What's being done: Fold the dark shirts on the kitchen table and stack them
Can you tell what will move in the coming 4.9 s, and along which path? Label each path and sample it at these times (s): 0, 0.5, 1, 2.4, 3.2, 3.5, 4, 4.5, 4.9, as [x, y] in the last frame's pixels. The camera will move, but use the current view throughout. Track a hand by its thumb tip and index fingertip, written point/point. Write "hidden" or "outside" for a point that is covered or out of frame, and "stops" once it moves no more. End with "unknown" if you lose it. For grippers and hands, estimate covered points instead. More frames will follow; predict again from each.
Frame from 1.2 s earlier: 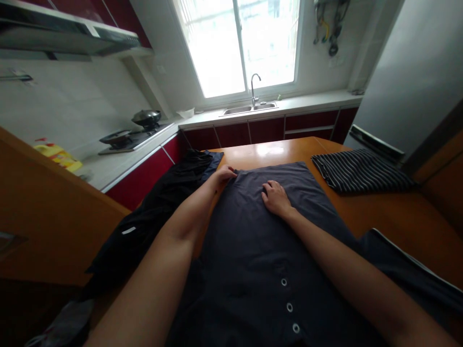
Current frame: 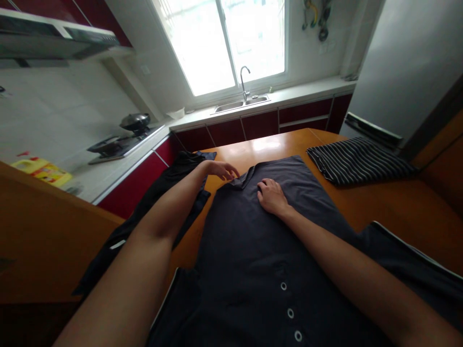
left hand: [229, 180]/[237, 175] [237, 186]/[239, 183] [220, 168]/[213, 170] [245, 180]/[243, 172] [233, 186]/[237, 176] [194, 193]/[197, 191] [258, 189]/[255, 179] [240, 178]/[236, 171] [233, 175]/[227, 170]
right hand: [258, 192]/[258, 186] [259, 192]/[257, 187] [258, 192]/[256, 187] [277, 172]/[284, 163] [283, 164]/[291, 155] [283, 164]/[290, 156] [267, 174]/[266, 166] [278, 166]/[282, 158] [286, 162]/[292, 154]

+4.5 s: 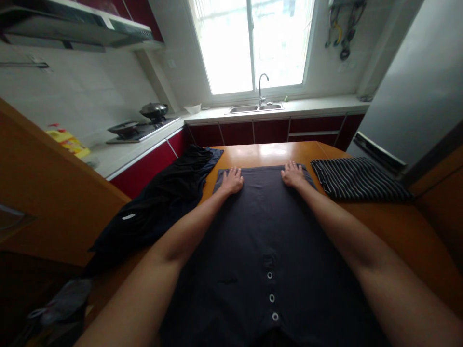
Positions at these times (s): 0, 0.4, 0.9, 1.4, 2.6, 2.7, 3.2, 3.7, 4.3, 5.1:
dark grey polo shirt with white trim: [266, 236] [266, 236] [266, 236] [266, 236] [270, 250] [269, 255] [270, 259] [269, 249] [270, 253] [271, 255]
left hand: [244, 178]/[242, 171] [238, 175]/[233, 169] [256, 198]/[255, 187] [269, 234]/[269, 216] [261, 308]/[272, 289] [266, 327]/[278, 314] outside/[267, 323] [246, 346]/[265, 323] outside outside
right hand: [282, 173]/[286, 166] [290, 170]/[297, 164] [272, 196]/[273, 185] [266, 227]/[265, 211] [300, 299]/[296, 288] [304, 303]/[296, 290] outside/[297, 342] [310, 336]/[292, 312] outside/[298, 327] outside

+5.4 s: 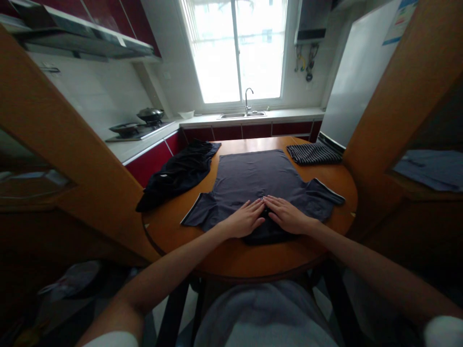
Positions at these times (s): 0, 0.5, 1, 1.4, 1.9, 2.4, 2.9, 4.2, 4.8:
left hand: [264, 220]/[269, 204] [258, 183]/[260, 178] [256, 183]/[254, 177] [241, 178]/[236, 173] [261, 176]/[261, 170] [244, 166]/[242, 161] [232, 159]/[228, 156] [213, 192]/[210, 189] [211, 196]/[202, 200]
right hand: [270, 213]/[262, 201] [264, 183]/[262, 176] [279, 173]/[285, 167] [270, 175]/[275, 170] [260, 175]/[260, 169] [265, 165]/[268, 159] [271, 157]/[275, 153] [242, 197]/[240, 190] [243, 198]/[240, 191]

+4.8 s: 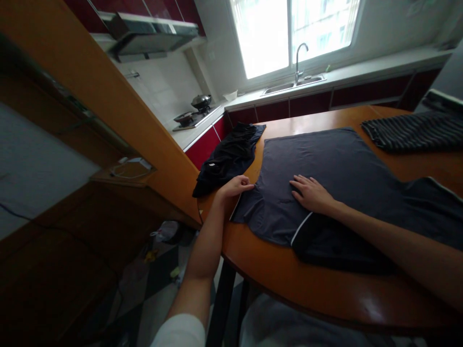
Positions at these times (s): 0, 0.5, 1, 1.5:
left hand: [256, 187]/[247, 189] [257, 187]/[249, 188] [253, 187]/[253, 185] [258, 174]/[263, 178]

